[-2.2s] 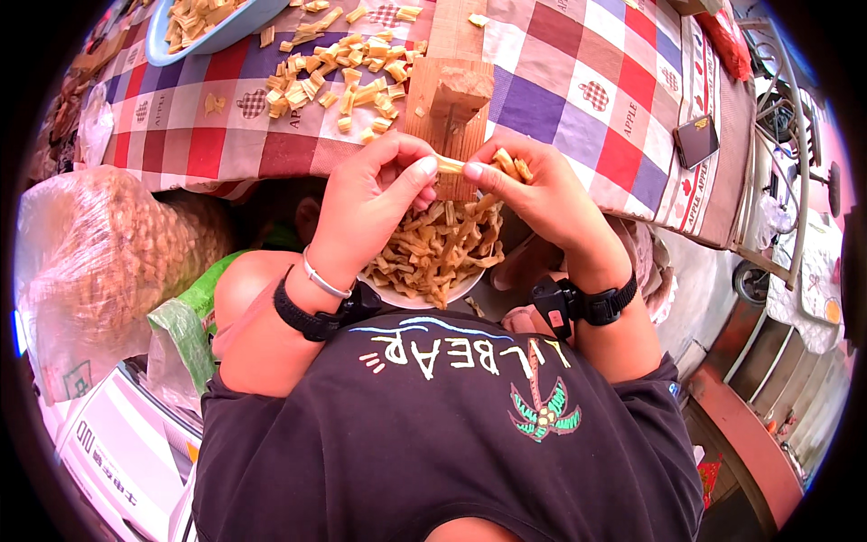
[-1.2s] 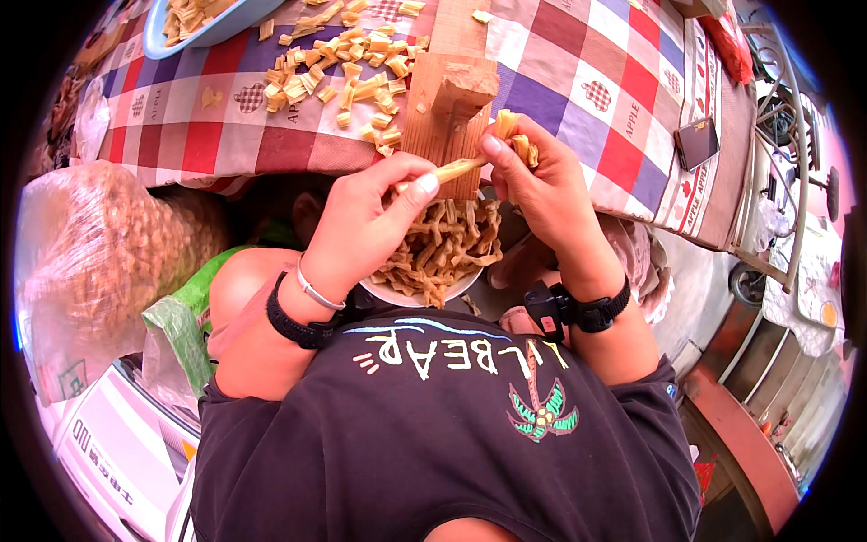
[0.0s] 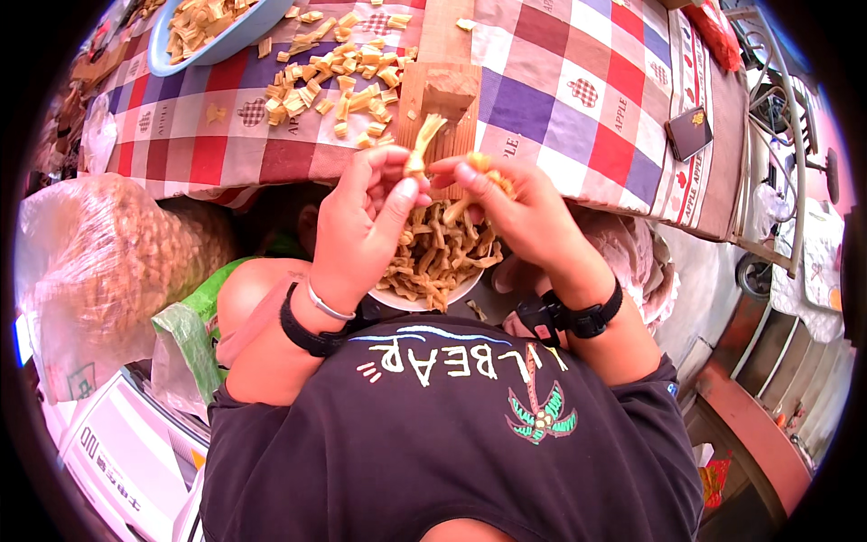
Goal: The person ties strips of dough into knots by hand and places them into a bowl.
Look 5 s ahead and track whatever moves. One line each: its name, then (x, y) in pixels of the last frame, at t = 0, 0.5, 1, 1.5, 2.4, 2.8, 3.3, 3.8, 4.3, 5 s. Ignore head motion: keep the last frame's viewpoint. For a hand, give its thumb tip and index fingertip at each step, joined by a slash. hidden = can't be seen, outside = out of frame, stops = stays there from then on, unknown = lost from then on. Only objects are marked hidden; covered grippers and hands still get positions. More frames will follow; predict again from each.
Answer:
bunch of knotted dough strips: (467, 168) (462, 170) (478, 153) (490, 156) (487, 141) (497, 162) (485, 144) (503, 139) (502, 152) (461, 159)
left hand: (414, 186)/(411, 161) (419, 178)/(413, 162) (427, 163)/(425, 157) (388, 140)/(387, 105) (408, 152)/(408, 130) (438, 189)/(429, 175) (410, 144)/(407, 132) (419, 166)/(409, 158) (368, 154)/(392, 124) (438, 182)/(430, 161)
right hand: (458, 170)/(441, 178) (448, 183)/(434, 199) (451, 159)/(457, 167) (458, 165)/(458, 165) (453, 148)/(465, 147) (460, 171)/(461, 163) (460, 140)/(466, 137) (472, 149)/(475, 144) (464, 168)/(467, 161) (464, 184)/(460, 185)

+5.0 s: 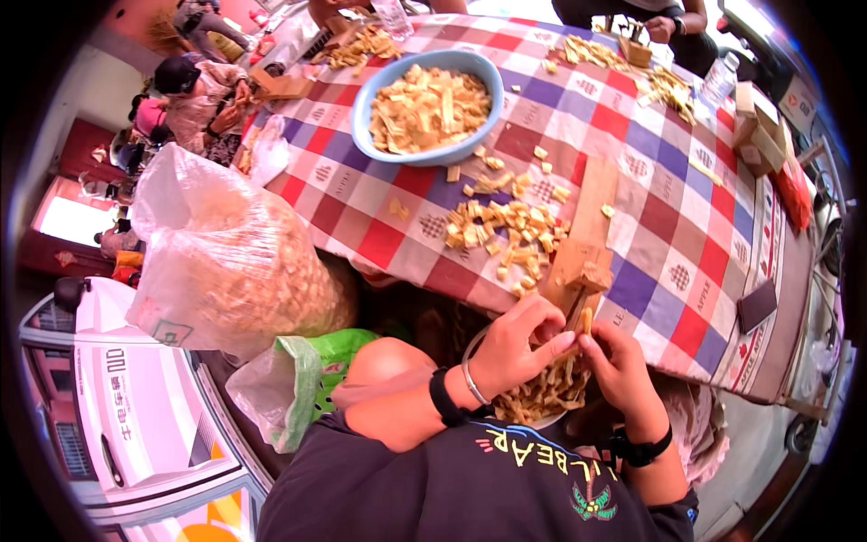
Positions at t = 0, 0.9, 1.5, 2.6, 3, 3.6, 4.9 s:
bunch of knotted dough strips: (584, 322) (584, 328) (567, 318) (594, 306) (576, 370) hidden hidden
left hand: (565, 337)/(564, 320) (565, 329)/(564, 321) (557, 315)/(552, 308) (553, 302)/(547, 292) (533, 323)/(528, 310) (515, 374)/(518, 357) (541, 371)/(545, 359)
right hand: (580, 341)/(577, 341) (583, 331)/(586, 327) (572, 323)/(576, 319) (577, 312)/(585, 303) (554, 387)/(560, 374) (564, 402)/(569, 397) (600, 430)/(589, 425)

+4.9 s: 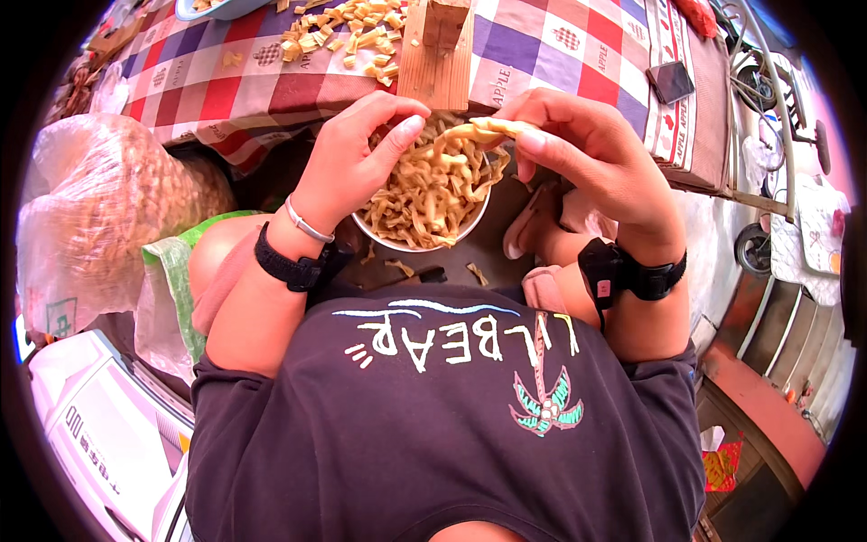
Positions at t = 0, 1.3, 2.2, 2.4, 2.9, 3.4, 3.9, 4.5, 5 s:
knotted dough strip: (485, 131) (436, 83) (446, 78) (445, 77) (480, 55) (479, 68) (493, 71) (479, 69) (472, 83)
left hand: (417, 124)/(421, 115) (419, 82)/(408, 84) (427, 90)/(426, 86) (428, 87)/(425, 84) (414, 73)/(429, 73) (424, 79)/(414, 87) (403, 74)/(412, 66) (422, 76)/(411, 80) (444, 95)/(446, 60)
right hand: (522, 138)/(505, 150) (455, 77)/(466, 80) (469, 64)/(446, 67) (455, 72)/(448, 76) (462, 54)/(449, 69) (463, 61)/(467, 68) (455, 75)/(463, 75) (453, 75)/(462, 70) (439, 91)/(439, 83)

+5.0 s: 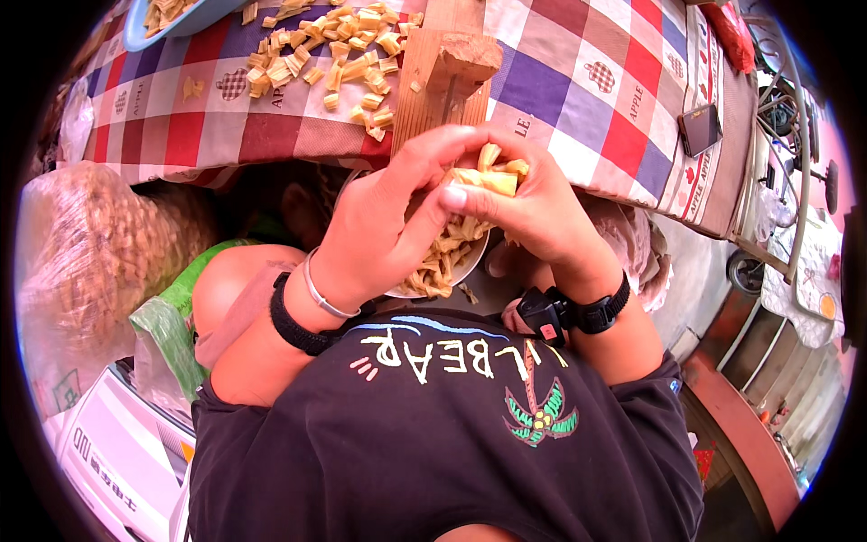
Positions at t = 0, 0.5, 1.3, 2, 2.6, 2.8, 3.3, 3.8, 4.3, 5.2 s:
knotted dough strip: (488, 173) (510, 132) (506, 167) (522, 140) hidden hidden hidden hidden hidden hidden
knotted dough strip: hidden hidden hidden (399, 139) (402, 135) (408, 129) (442, 180) (500, 163) (484, 147) (495, 143)
left hand: (452, 188)/(457, 132) (420, 146)/(404, 148) (461, 186)/(467, 135) (411, 132)/(389, 132) (411, 140)/(392, 142) (410, 148)/(397, 144) (423, 175)/(424, 176) (439, 187)/(439, 183) (419, 160)/(407, 167) (399, 152)/(408, 105)
right hand: (446, 191)/(446, 163) (482, 121)/(482, 120) (460, 180)/(456, 164) (486, 138)/(492, 133) (462, 281)/(450, 262) (466, 247)/(465, 236) (445, 228)/(450, 201) (475, 182)/(481, 156) (501, 139)/(508, 132) (523, 130)/(466, 110)

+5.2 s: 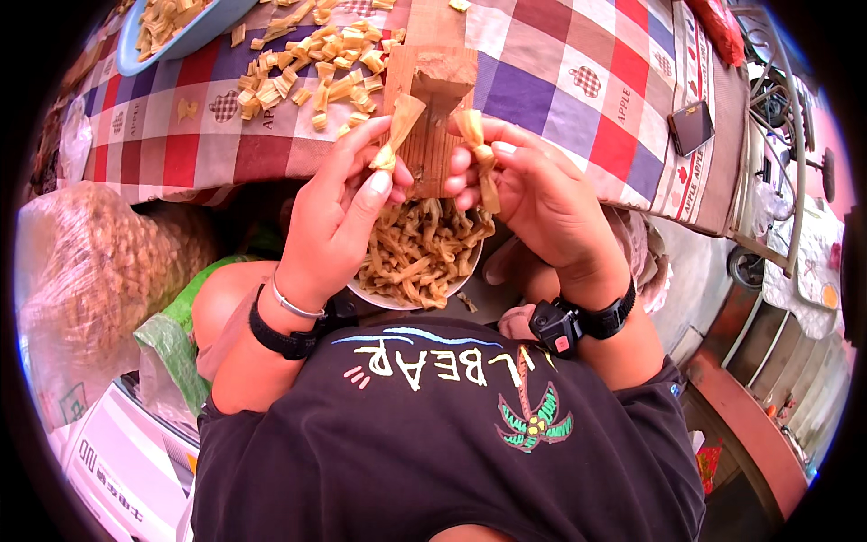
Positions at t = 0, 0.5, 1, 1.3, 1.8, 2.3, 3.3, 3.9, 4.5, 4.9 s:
knotted dough strip: (478, 156) (472, 157) (444, 159) (483, 135) (472, 141) (466, 143) (491, 130) (479, 132) (464, 126) (433, 223)
left hand: (384, 170)/(393, 123) (382, 173)/(374, 121) (426, 206)/(417, 127) (429, 197)/(413, 135) (397, 186)/(394, 171) (416, 157)/(414, 133) (409, 181)/(409, 185) (379, 151)/(387, 130) (397, 148)/(390, 139) (374, 160)/(373, 149)
right hand: (505, 142)/(449, 124) (520, 125)/(441, 125) (425, 197)/(428, 186) (456, 152)/(456, 147) (468, 152)/(444, 158) (455, 157)/(452, 159) (463, 145)/(463, 134) (441, 158)/(452, 139) (444, 142)/(454, 121) (434, 254)/(442, 212)

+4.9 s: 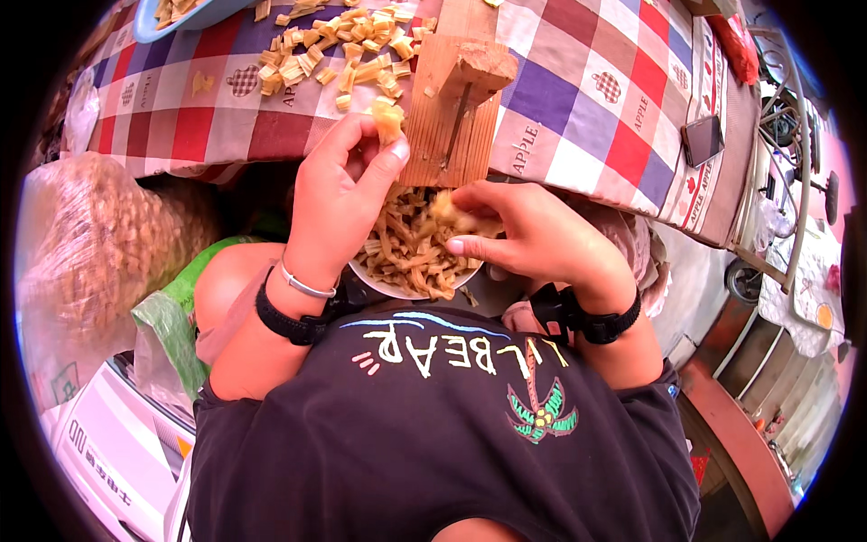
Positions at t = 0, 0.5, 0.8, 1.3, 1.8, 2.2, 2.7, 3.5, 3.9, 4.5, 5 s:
knotted dough strip: (387, 122) (440, 176) (458, 158) (469, 144) (496, 144) (461, 177) (427, 162) (439, 174) (443, 156) (477, 139) (491, 157)
left hand: (399, 146)/(398, 135) (436, 175)/(432, 170) (436, 161)/(435, 158) (438, 146)/(432, 142) (438, 159)/(433, 123) (436, 158)/(432, 146) (339, 93)/(343, 96) (392, 161)/(402, 142) (350, 124)/(372, 98) (424, 146)/(411, 137) (463, 192)/(479, 145)
right hand: (453, 243)/(461, 203) (448, 219)/(446, 202) (468, 160)/(470, 166) (473, 147)/(486, 141) (478, 165)/(473, 162) (451, 211)/(466, 198) (448, 199)/(459, 194) (452, 215)/(468, 222) (450, 209)/(456, 209) (477, 146)/(485, 135) (455, 184)/(455, 163)

